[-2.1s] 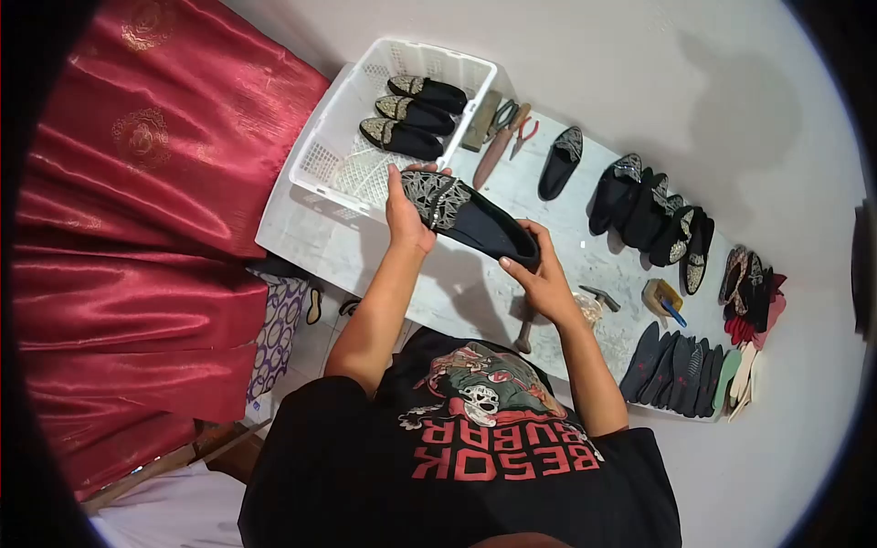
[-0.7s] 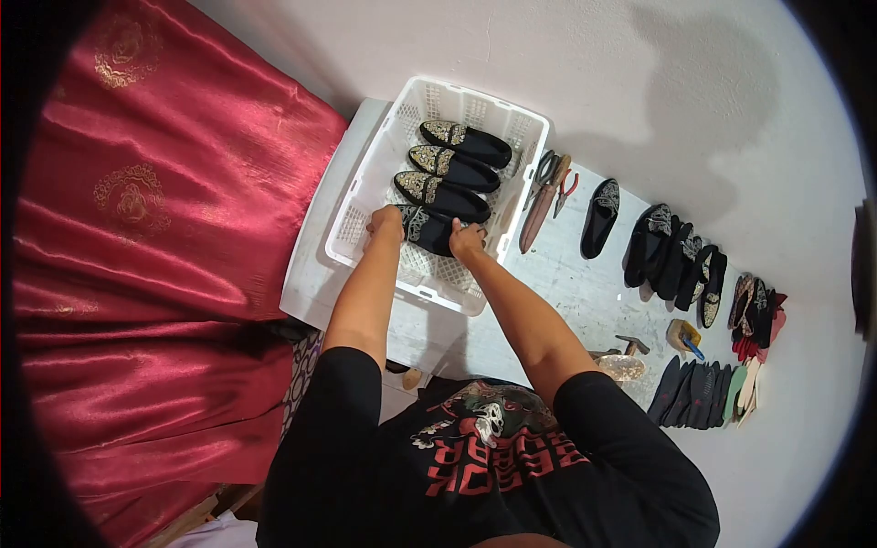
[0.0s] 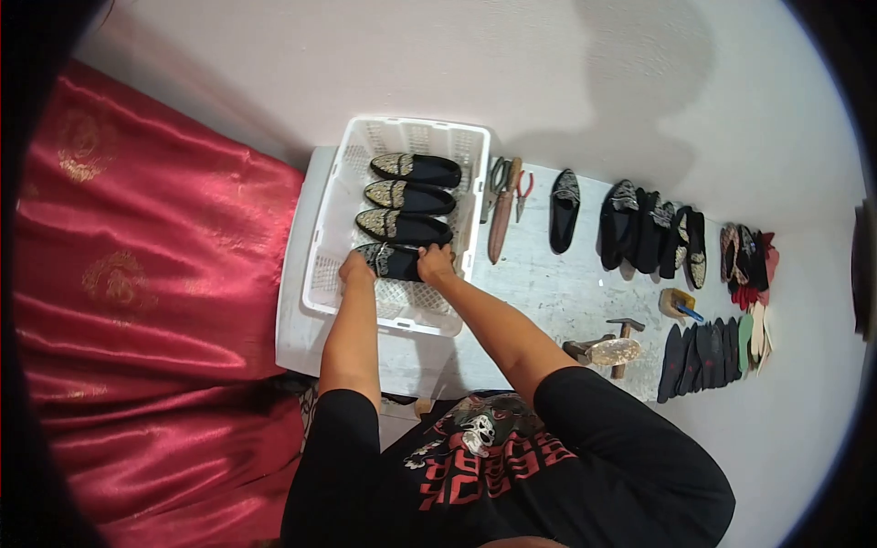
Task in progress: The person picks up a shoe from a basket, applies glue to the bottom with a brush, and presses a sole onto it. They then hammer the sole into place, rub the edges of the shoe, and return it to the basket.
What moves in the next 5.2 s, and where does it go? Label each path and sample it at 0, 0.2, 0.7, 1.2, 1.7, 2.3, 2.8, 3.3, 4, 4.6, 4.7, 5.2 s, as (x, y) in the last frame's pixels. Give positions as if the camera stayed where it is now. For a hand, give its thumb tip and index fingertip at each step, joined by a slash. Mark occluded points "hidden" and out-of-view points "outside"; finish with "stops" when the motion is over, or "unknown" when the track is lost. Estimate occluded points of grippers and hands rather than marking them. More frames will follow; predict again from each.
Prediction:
black patterned loafer without outsole: (565, 210) (565, 210) (565, 210) (565, 210) (560, 223) (546, 273) (580, 290) (658, 317) (602, 340) (588, 345) (575, 337) (572, 334)
iron cobbler's last stand: (598, 352) (598, 352) (598, 352) (598, 352) (598, 352) (598, 352) (598, 352) (598, 352) (598, 352) (598, 352) (598, 352) (587, 373)
left hand: (356, 249)/(357, 255) (357, 252)/(356, 252) (341, 240)/(352, 244) (494, 289)/(502, 267) (527, 314)/(532, 303) (523, 284)/(536, 296) (567, 317)/(567, 309) (647, 352)/(659, 324) (593, 369)/(601, 335) (547, 364)/(540, 358) (569, 376)/(564, 368) (574, 354)/(578, 342)
right hand: (420, 248)/(430, 250) (418, 247)/(428, 249) (432, 275)/(431, 264) (546, 261)/(556, 249) (539, 271)/(548, 259) (536, 336)/(534, 334) (621, 294)/(607, 293) (722, 318)/(682, 315) (649, 336)/(625, 338) (643, 339)/(627, 333) (629, 337)/(619, 332) (607, 343)/(604, 328)

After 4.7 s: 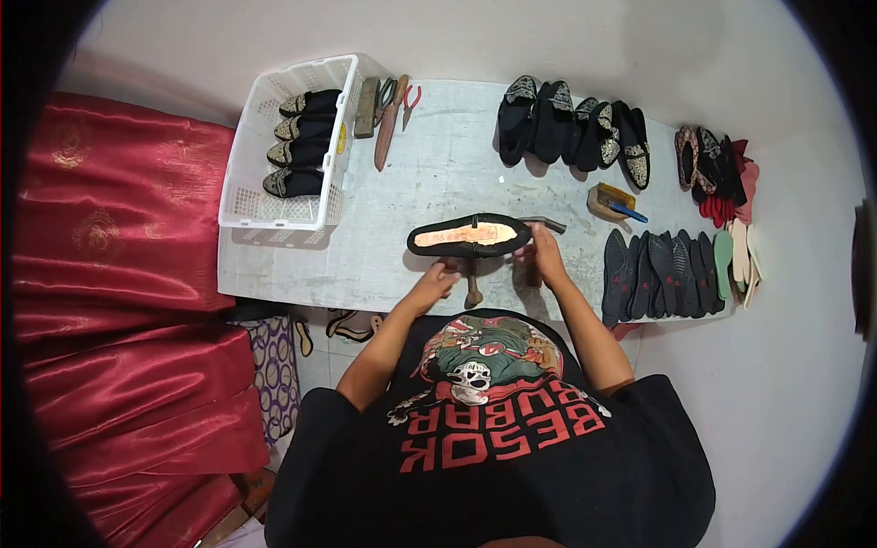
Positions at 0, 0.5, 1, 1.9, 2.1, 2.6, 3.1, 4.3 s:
black patterned loafer without outsole: (469, 236) (468, 234) (480, 207) stops
iron cobbler's last stand: (473, 274) (475, 271) (484, 248) (483, 238) stops
left hand: (459, 277)/(460, 271) (467, 253)/(471, 241) (477, 226)/(475, 219) (414, 198)/(439, 193) (409, 196)/(425, 186) (419, 186)/(429, 173) (414, 199)/(422, 189) (597, 279)/(598, 266)
right hand: (527, 230)/(521, 227) (514, 244)/(506, 226) (524, 218)/(521, 211) (531, 191)/(519, 185) (529, 193)/(521, 190) (530, 193)/(528, 198) (553, 227)/(534, 228) (610, 287)/(627, 266)

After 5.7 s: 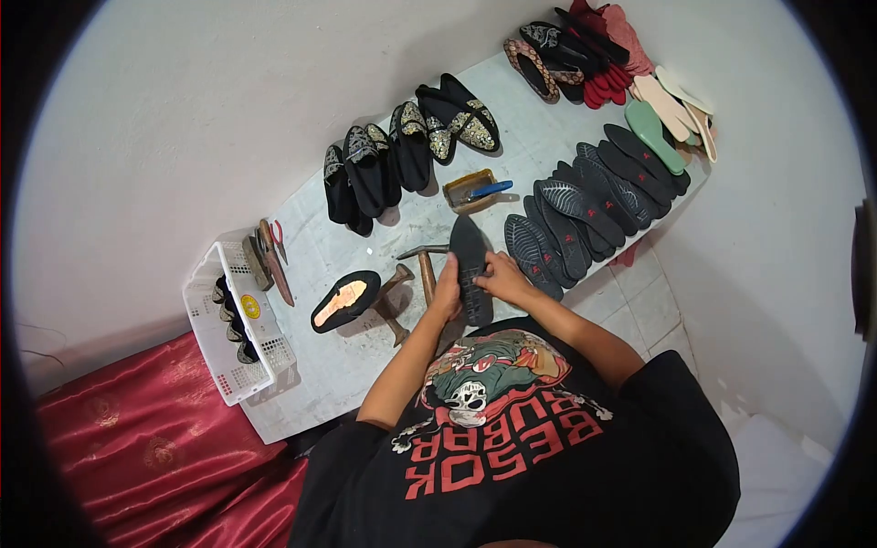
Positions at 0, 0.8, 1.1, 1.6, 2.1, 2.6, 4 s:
black rubber sole: (471, 270) (458, 283) (464, 275) (461, 275) (457, 281) (465, 280) (467, 254)
blue-handled glue brush: (486, 190) (492, 187) (497, 186) (501, 187) (498, 189) (504, 191) (467, 207)
left hand: (449, 253)/(471, 253) (431, 268)/(460, 258) (439, 265)/(463, 253) (436, 267)/(460, 253) (436, 273)/(449, 255) (448, 273)/(475, 268) (435, 235)/(476, 233)
right hand: (479, 281)/(480, 266) (504, 172)/(505, 172) (511, 177)/(504, 177) (513, 185)/(506, 180) (506, 190)/(505, 183) (510, 195)/(510, 187) (467, 216)/(469, 197)

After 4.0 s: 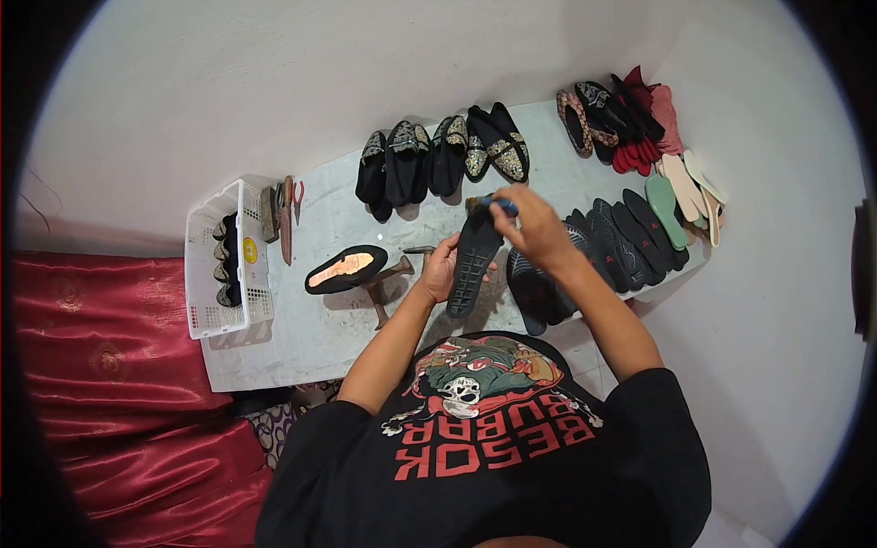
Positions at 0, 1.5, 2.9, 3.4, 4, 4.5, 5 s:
blue-handled glue brush: (496, 205) (513, 206) (510, 228) (503, 221) (502, 220) (505, 220) (520, 200)
left hand: (453, 232)/(489, 241) (453, 228)/(491, 238) (448, 225)/(487, 232) (452, 225)/(489, 230) (448, 221)/(486, 223) (446, 228)/(484, 228) (453, 233)/(491, 240)
right hand: (493, 213)/(500, 199) (511, 208)/(519, 195) (507, 231)/(512, 219) (503, 222)/(509, 211) (501, 220)/(506, 211) (506, 214)/(512, 206) (522, 197)/(529, 189)

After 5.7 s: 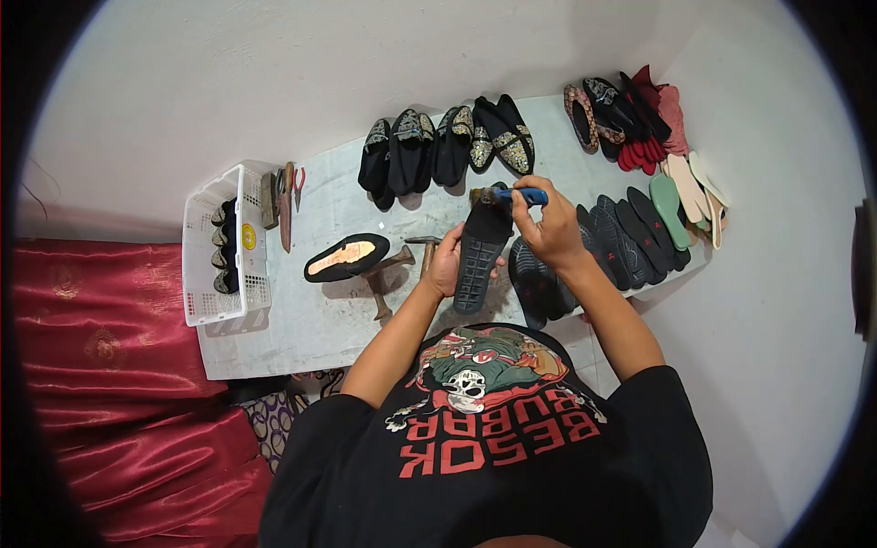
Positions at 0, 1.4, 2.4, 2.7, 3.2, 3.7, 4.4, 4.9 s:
black rubber sole: (481, 248) (486, 237) (480, 222) (492, 223) (493, 220) (489, 205) stops
blue-handled glue brush: (518, 195) (532, 190) (541, 183) (521, 198) (508, 219) (506, 222) (537, 192) (535, 196)
left hand: (459, 224)/(498, 236) (458, 211)/(502, 222) (456, 212)/(485, 205) (461, 209)/(498, 202) (455, 205)/(495, 197) (445, 191)/(491, 182) (465, 197)/(500, 202) (462, 198)/(500, 197)
right hand: (516, 195)/(522, 184) (533, 189)/(540, 180) (550, 183)/(557, 182) (515, 202)/(526, 198) (497, 225)/(504, 213) (498, 222)/(506, 216) (531, 191)/(538, 187) (528, 191)/(533, 193)

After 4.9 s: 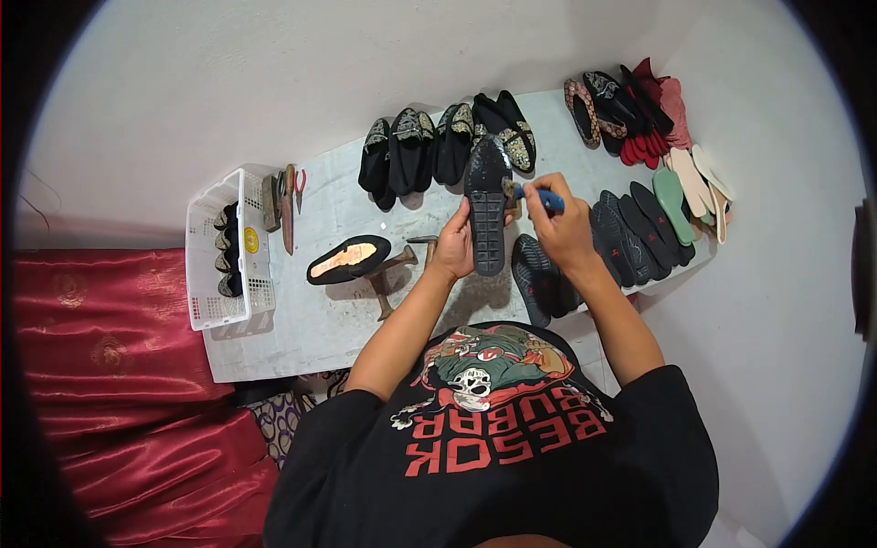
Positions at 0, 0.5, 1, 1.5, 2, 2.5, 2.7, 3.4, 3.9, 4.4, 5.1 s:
black rubber sole: (488, 205) (484, 204) (489, 207) (487, 205) (485, 193) (488, 201) (482, 203) (500, 221) (501, 222) (480, 232) (436, 280)
blue-handled glue brush: (534, 196) (531, 197) (535, 214) (528, 214) (506, 243) (512, 212) (515, 214) (549, 165) (532, 185) (544, 193) (523, 201)
left hand: (462, 198)/(500, 197) (458, 195)/(497, 189) (464, 195)/(506, 188) (462, 193)/(504, 188) (461, 185)/(506, 177) (461, 190)/(502, 185) (458, 193)/(498, 186) (476, 201)/(515, 199) (479, 204)/(515, 196) (454, 213)/(485, 201) (416, 265)/(436, 251)
right hand: (527, 191)/(532, 193) (526, 195)/(533, 195) (530, 212)/(536, 214) (525, 213)/(530, 211) (503, 240)/(509, 239) (506, 207)/(509, 206) (506, 210)/(508, 206) (539, 164)/(543, 161) (530, 184)/(532, 180) (536, 194)/(537, 183) (528, 193)/(521, 196)

